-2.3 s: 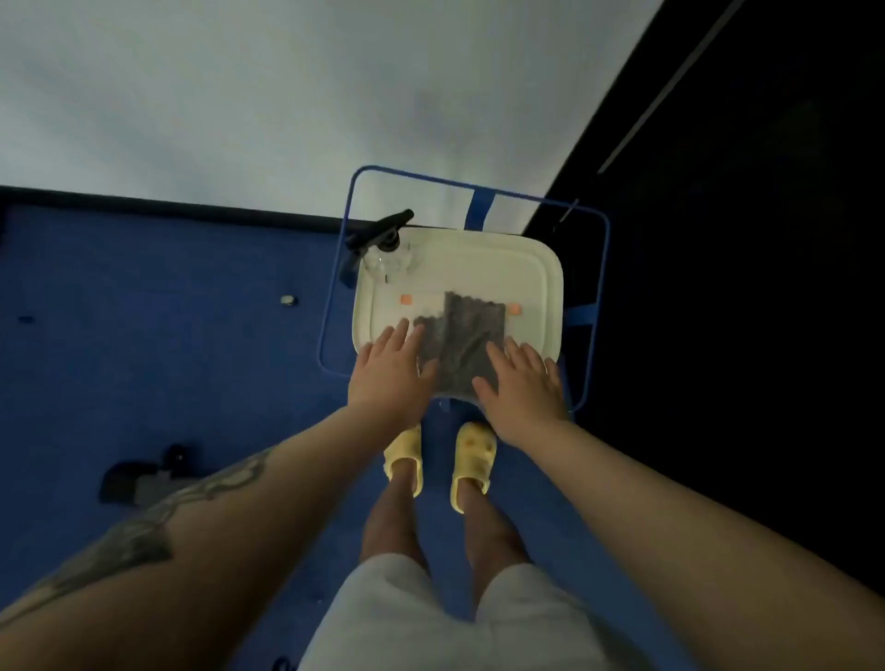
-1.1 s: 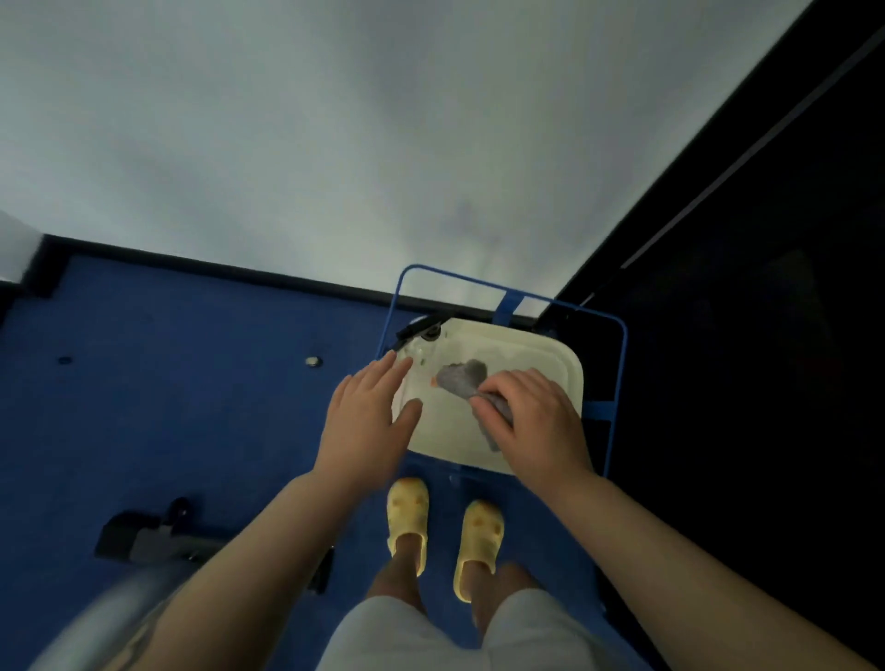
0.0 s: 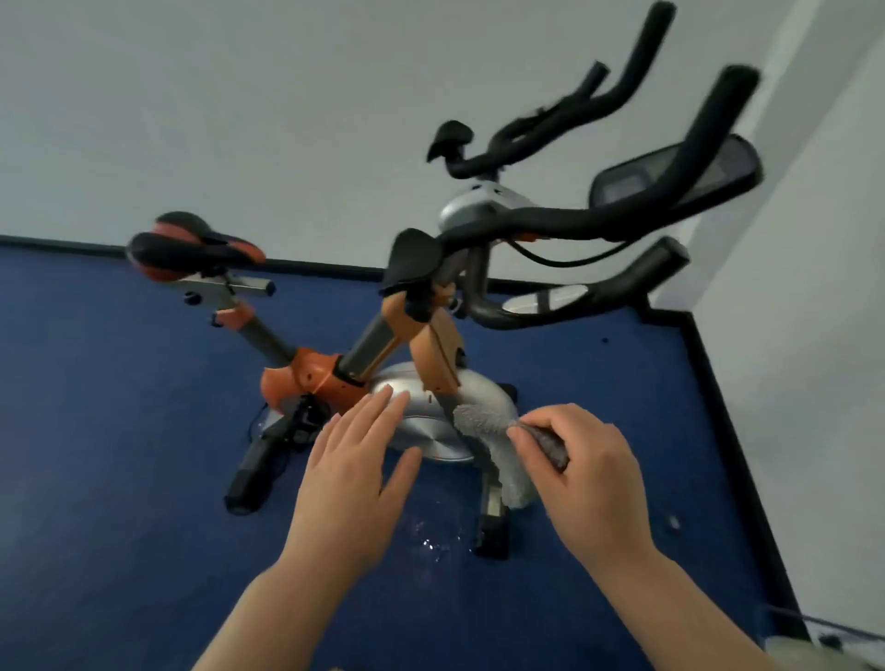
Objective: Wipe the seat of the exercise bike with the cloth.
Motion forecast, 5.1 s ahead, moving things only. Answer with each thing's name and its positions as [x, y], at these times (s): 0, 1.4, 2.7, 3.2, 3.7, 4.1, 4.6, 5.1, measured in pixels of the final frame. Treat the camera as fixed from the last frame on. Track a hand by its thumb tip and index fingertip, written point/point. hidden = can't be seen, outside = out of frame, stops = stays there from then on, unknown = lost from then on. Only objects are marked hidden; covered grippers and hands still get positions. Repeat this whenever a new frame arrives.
gray cloth: [506, 445] [68, 291] [156, 243] [175, 246] [182, 249] [175, 241] stops
left hand: [419, 445]/[408, 382] outside [98, 248]/[116, 224] [101, 248]/[115, 222] [106, 252]/[118, 225] [105, 248]/[115, 221] [106, 247]/[110, 217] [105, 242]/[119, 220]
right hand: [519, 429]/[520, 435] [61, 270]/[63, 274] [133, 237]/[148, 237] [148, 249]/[168, 236] [159, 254]/[170, 237] [146, 248]/[158, 234] [123, 249]/[134, 234] [141, 254]/[147, 237]

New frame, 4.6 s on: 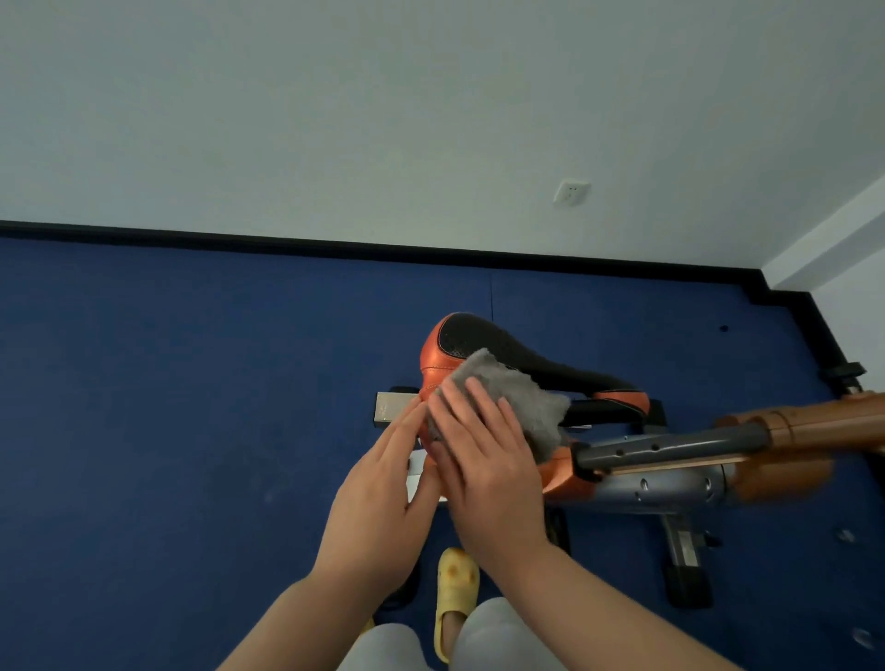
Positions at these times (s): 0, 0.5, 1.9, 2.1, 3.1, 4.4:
gray cloth: [506, 397] [512, 395] [534, 397] [539, 388] [522, 391] [602, 373]
left hand: [441, 456]/[442, 391] [444, 450]/[456, 391] [492, 451]/[470, 386] [476, 459]/[456, 391] [503, 440]/[474, 383] [487, 371]/[476, 327]
right hand: [439, 435]/[440, 392] [480, 442]/[469, 397] [488, 444]/[478, 409] [509, 430]/[501, 390] [503, 445]/[491, 396] [557, 376]/[549, 349]

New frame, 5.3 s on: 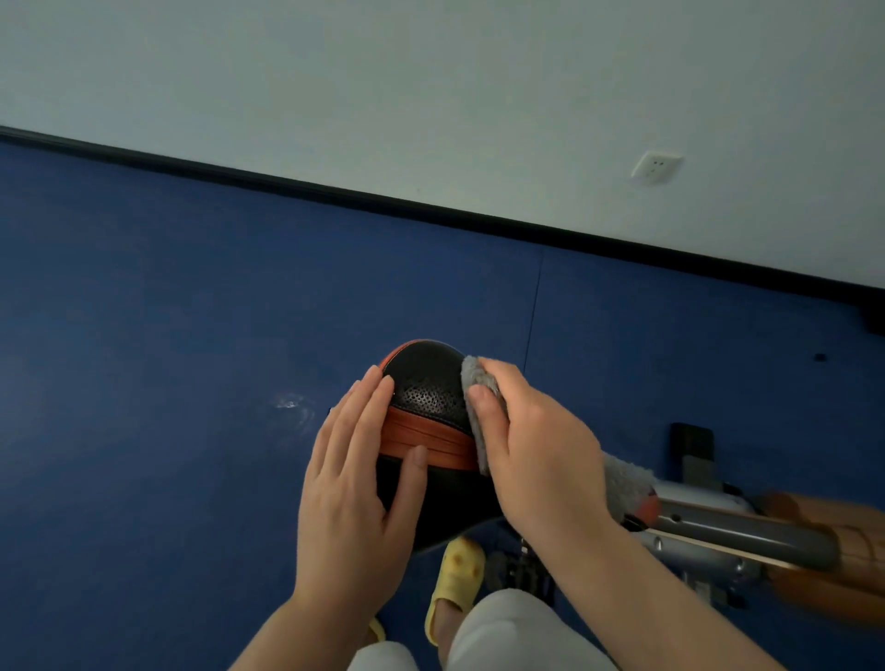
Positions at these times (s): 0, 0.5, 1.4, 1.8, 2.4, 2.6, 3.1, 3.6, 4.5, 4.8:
gray cloth: [483, 408] [467, 403] [426, 393] [405, 374] [471, 412] [459, 388] [541, 452] [514, 445] [414, 363] [475, 379]
left hand: [418, 448]/[392, 377] [410, 486]/[378, 401] [408, 498]/[377, 408] [406, 498]/[367, 408] [403, 500]/[378, 405] [414, 489]/[412, 404] [418, 493]/[425, 410] [418, 497]/[410, 400] [420, 460]/[399, 367] [425, 459]/[414, 374]
right hand: [476, 386]/[479, 356] [463, 414]/[466, 348] [415, 421]/[402, 351] [391, 390]/[376, 333] [452, 433]/[460, 360] [422, 399]/[427, 334] [513, 479]/[528, 420] [500, 462]/[513, 399] [410, 354]/[404, 315] [469, 364]/[456, 343]

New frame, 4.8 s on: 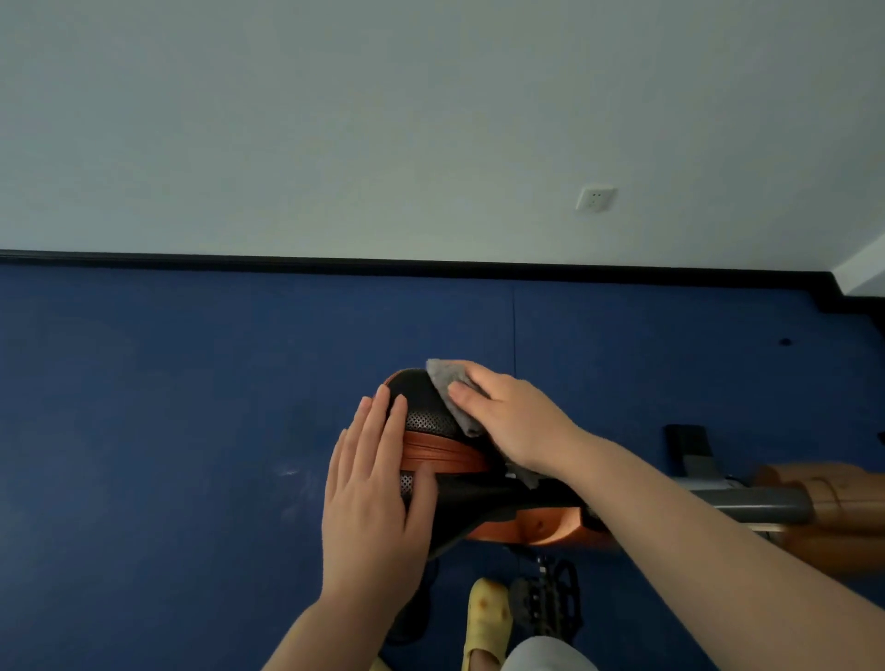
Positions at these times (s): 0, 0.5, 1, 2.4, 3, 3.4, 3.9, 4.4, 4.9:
gray cloth: [458, 394] [480, 409] [428, 378] [491, 405] [463, 387] [559, 428] [630, 467] [637, 475] [536, 501]
left hand: [423, 464]/[404, 395] [420, 463]/[400, 398] [414, 463]/[414, 390] [393, 437]/[423, 400] [414, 432]/[445, 409] [478, 424]/[504, 418] [484, 421]/[511, 421] [481, 422]/[518, 420] [477, 424]/[504, 421]
right hand: [450, 381]/[437, 367] [468, 387]/[462, 396] [425, 366]/[422, 359] [498, 391]/[504, 392] [465, 376]/[468, 412] [565, 409]/[578, 467] [640, 470]/[621, 449] [642, 472]/[667, 467] [530, 486]/[556, 492]

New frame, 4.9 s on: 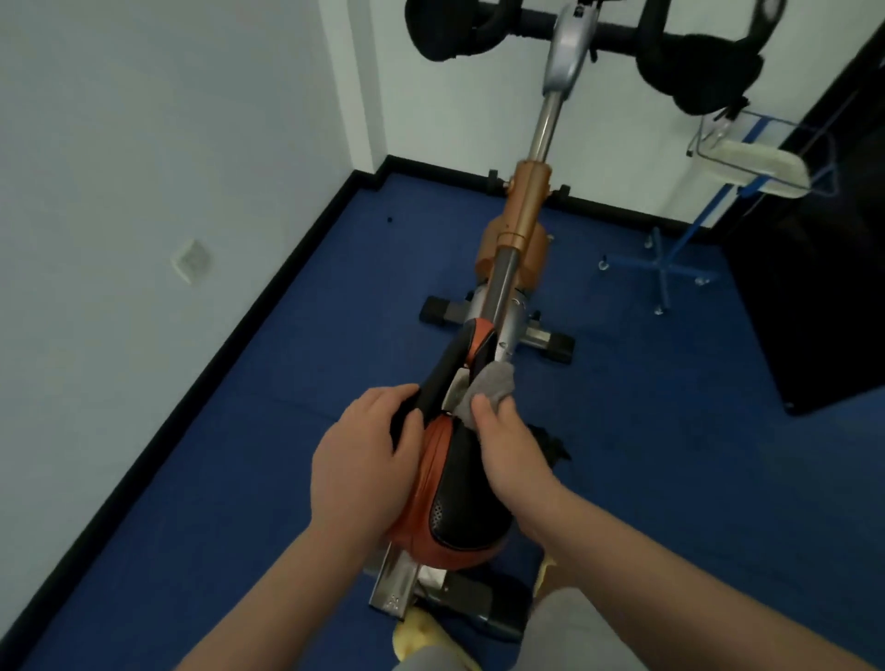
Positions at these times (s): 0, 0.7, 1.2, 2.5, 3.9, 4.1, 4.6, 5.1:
gray cloth: [487, 392] [487, 427] [495, 480] [489, 354] [488, 525] [442, 547] [486, 522] [477, 539]
left hand: [418, 409]/[422, 386] [417, 408]/[419, 387] [418, 408]/[419, 393] [418, 411]/[437, 366] [417, 415]/[449, 400] [414, 414]/[449, 404] [418, 415]/[462, 400] [439, 420]/[482, 397]
right hand: [479, 387]/[481, 377] [484, 425]/[492, 390] [486, 481]/[491, 431] [479, 352]/[495, 333] [502, 527]/[545, 495] [452, 555]/[519, 529] [490, 526]/[541, 518] [495, 552]/[544, 539]

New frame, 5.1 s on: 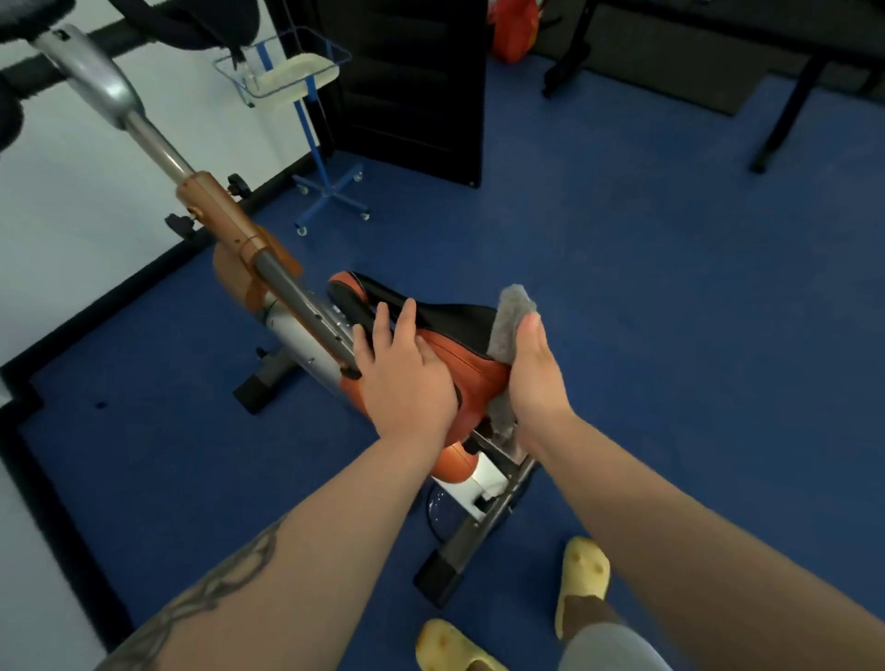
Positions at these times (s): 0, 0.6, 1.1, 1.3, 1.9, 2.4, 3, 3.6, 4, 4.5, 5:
gray cloth: [509, 336] [492, 363] [481, 377] [497, 357] [435, 411] [429, 413] [469, 382] [459, 391] [431, 406] [441, 399] [484, 389]
left hand: [411, 331]/[407, 293] [419, 340]/[431, 307] [429, 338]/[442, 315] [442, 331]/[459, 311] [438, 333]/[459, 309] [440, 333]/[461, 308] [439, 333]/[460, 309] [439, 331]/[461, 307] [438, 330]/[460, 307] [438, 331]/[461, 310] [429, 327]/[453, 304]
right hand: [527, 306]/[522, 299] [470, 387]/[515, 339] [505, 374]/[495, 338] [503, 335]/[519, 321] [457, 396]/[515, 382] [448, 400]/[515, 387] [503, 357]/[542, 333] [487, 360]/[531, 331] [462, 389]/[518, 364] [474, 377]/[526, 349] [503, 345]/[524, 304]

